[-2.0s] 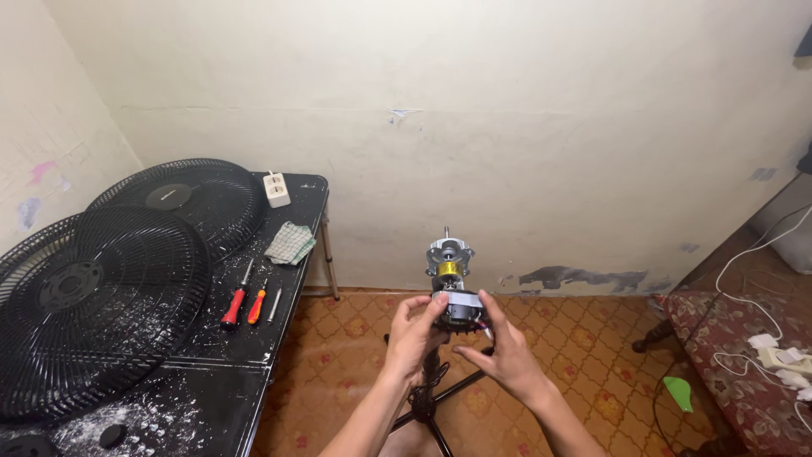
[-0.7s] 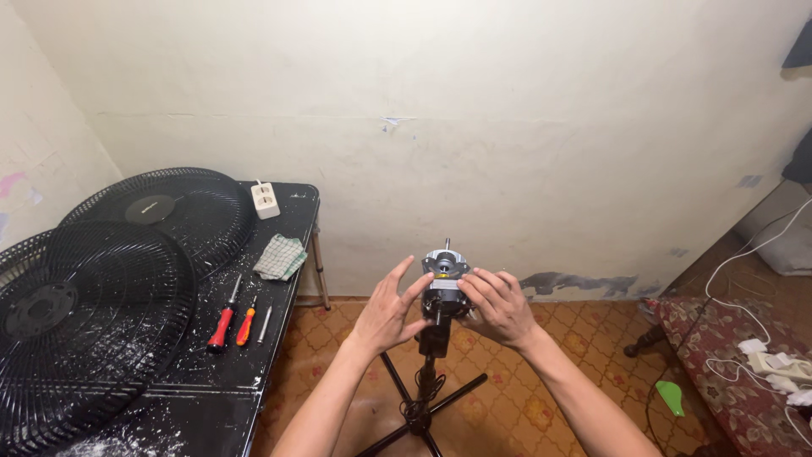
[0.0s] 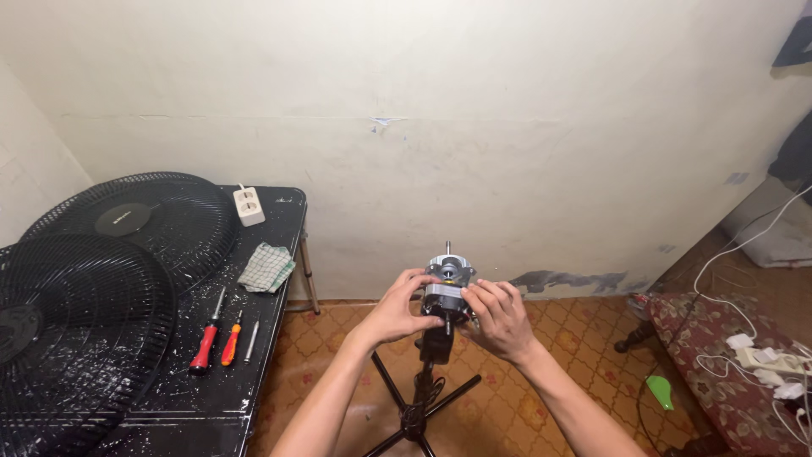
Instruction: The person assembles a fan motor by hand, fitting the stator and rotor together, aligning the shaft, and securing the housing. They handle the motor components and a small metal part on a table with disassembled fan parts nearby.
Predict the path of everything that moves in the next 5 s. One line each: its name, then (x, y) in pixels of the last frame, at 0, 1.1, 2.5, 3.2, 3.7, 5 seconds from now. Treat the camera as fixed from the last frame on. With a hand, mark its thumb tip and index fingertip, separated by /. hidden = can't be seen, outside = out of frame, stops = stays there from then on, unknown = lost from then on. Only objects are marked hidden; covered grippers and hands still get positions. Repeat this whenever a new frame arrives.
grey and black motor stator with copper windings: (445, 298) (454, 287) (462, 282) (471, 290) (470, 286) (455, 286)
left hand: (439, 326)/(438, 280) (453, 309)/(441, 256) (462, 307)/(443, 259) (478, 310)/(447, 266) (476, 313)/(451, 252) (461, 318)/(440, 260)
right hand: (457, 318)/(464, 289) (467, 310)/(470, 273) (480, 320)/(486, 264) (458, 320)/(494, 269) (460, 315)/(488, 265) (446, 317)/(476, 261)

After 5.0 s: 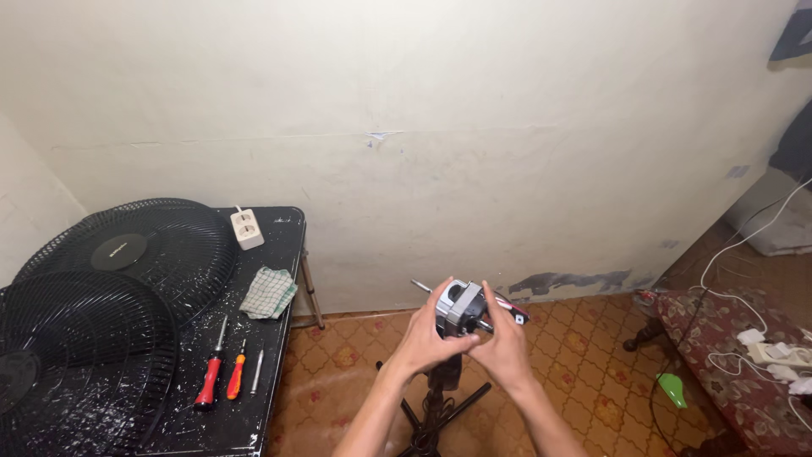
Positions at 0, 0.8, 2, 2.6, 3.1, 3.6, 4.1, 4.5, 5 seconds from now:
grey and black motor stator with copper windings: (466, 306) (476, 307) (480, 311) (488, 315) (509, 323) (492, 320) (479, 311) stops
silver motor housing with yellow rotor and shaft: (450, 300) (455, 305) (455, 308) (455, 310) (461, 315) (459, 314) (458, 309) stops
left hand: (474, 341)/(449, 279) (451, 312)/(449, 281) (445, 309)/(448, 285) (439, 321)/(437, 295) (445, 317)/(445, 309) (442, 318)/(443, 313) (444, 315)/(439, 310) (442, 338)/(447, 282) (446, 338)/(450, 283)
right hand: (458, 338)/(486, 278) (475, 348)/(473, 275) (472, 346)/(481, 287) (484, 340)/(489, 289) (513, 355)/(507, 294) (483, 352)/(490, 291) (470, 342)/(479, 288) (474, 349)/(477, 288) (470, 342)/(478, 281)

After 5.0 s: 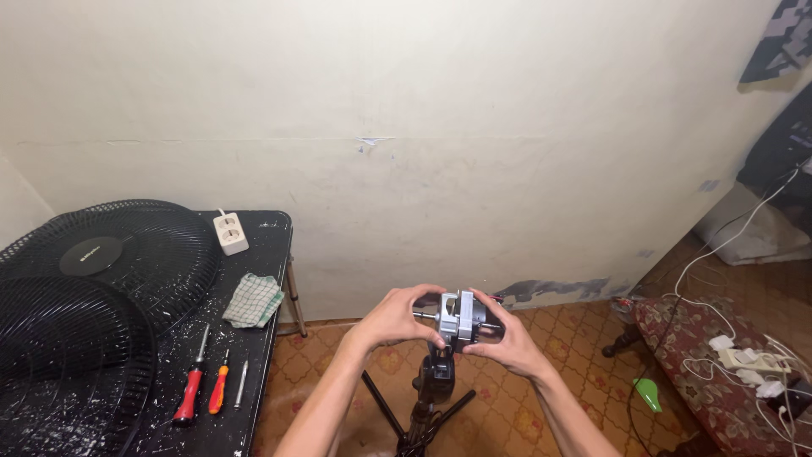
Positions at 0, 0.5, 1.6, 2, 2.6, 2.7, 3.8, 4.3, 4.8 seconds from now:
grey and black motor stator with copper windings: (467, 319) (460, 319) (446, 324) (456, 327) (473, 315) (471, 316) (477, 320) (471, 320) (468, 318)
left hand: (441, 350)/(444, 293) (452, 367)/(426, 305) (441, 363)/(423, 296) (456, 353)/(428, 308) (436, 340)/(422, 312) (443, 341)/(428, 303) (456, 359)/(440, 298) (453, 352)/(438, 299) (445, 345)/(449, 319)
right hand: (464, 353)/(471, 291) (452, 356)/(473, 296) (455, 384)/(477, 360) (440, 355)/(477, 316) (475, 338)/(468, 298) (475, 344)/(467, 298) (479, 344)/(478, 299) (469, 355)/(474, 300) (459, 350)/(471, 303)

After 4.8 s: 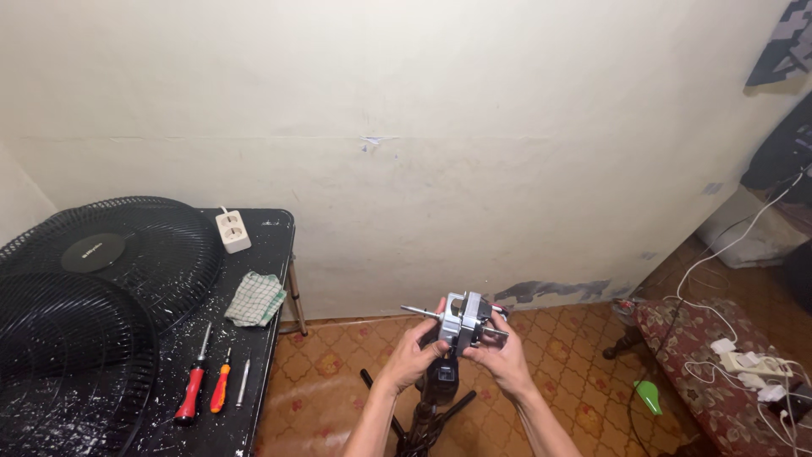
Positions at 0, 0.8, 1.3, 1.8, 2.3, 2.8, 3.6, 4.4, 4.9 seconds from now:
grey and black motor stator with copper windings: (472, 319) (503, 341) (519, 352) (518, 355) (534, 366) (519, 406) (497, 407) (513, 397) (532, 393)
left hand: (449, 346)/(453, 319) (468, 357)/(435, 318) (468, 338)/(448, 301) (466, 339)/(448, 310) (453, 363)/(411, 320) outside/(505, 372) (501, 456)/(493, 375) (520, 442)/(501, 369) (522, 404)/(500, 368)
right hand: (463, 351)/(475, 303) (502, 366)/(499, 323) (544, 373)/(507, 330) (543, 376)/(506, 335) (553, 395)/(520, 342) (528, 444)/(512, 384) (557, 405)/(510, 376) (555, 422)/(511, 361) (544, 421)/(529, 353)

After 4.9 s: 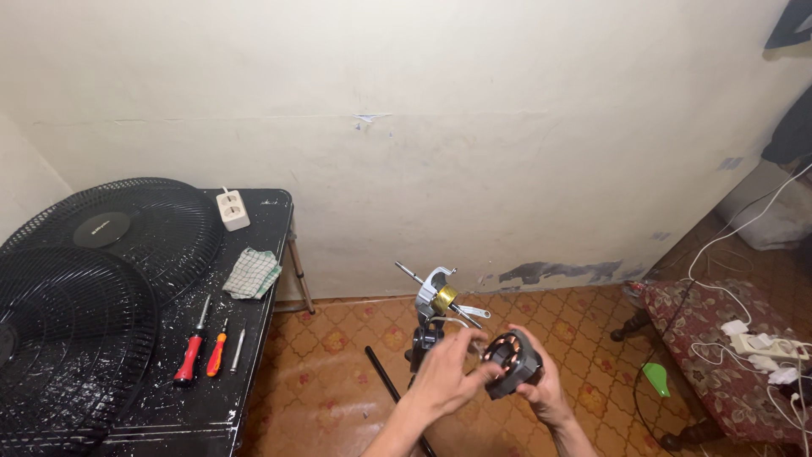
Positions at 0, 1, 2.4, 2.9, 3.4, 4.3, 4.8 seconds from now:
grey and black motor stator with copper windings: (511, 363) (484, 320) (466, 293) (457, 286) (457, 286) (445, 292) (457, 292)
left hand: (498, 371)/(479, 338) (450, 362)/(449, 344) (422, 282)/(409, 252) (424, 266)/(444, 255) (436, 272)/(444, 252) (424, 296)/(431, 262) (436, 297)/(430, 263)
right hand: (519, 388)/(513, 326) (477, 345)/(503, 294) (449, 314)/(483, 268) (448, 314)/(467, 260) (451, 309)/(461, 258) (439, 321)/(452, 266) (453, 325)/(453, 259)

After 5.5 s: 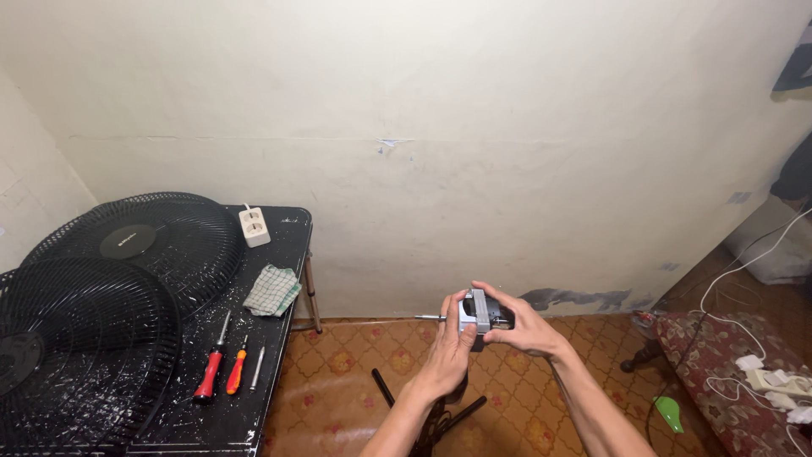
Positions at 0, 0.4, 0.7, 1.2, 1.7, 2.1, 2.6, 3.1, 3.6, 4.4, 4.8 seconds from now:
grey and black motor stator with copper windings: (483, 314) (486, 320) (475, 324) (468, 329) (463, 320) (462, 317) (455, 312) (448, 316) (450, 320) stops
left hand: (469, 324)/(460, 291) (477, 354)/(449, 297) (478, 354)/(445, 308) (467, 349)/(446, 309) (441, 337)/(436, 301) (442, 315)/(441, 305) (443, 321)/(436, 291) (420, 274)/(453, 295) (420, 275)/(453, 297) (429, 280)/(456, 300) (428, 274)/(451, 295)
right hand: (481, 344)/(476, 283) (471, 350)/(486, 289) (457, 344)/(490, 286) (492, 326)/(479, 299) (484, 320)/(483, 311) (481, 318)/(481, 309) (470, 322)/(479, 317) (464, 332)/(469, 316) (455, 358)/(472, 307) (473, 362)/(470, 312) (457, 344)/(469, 303)

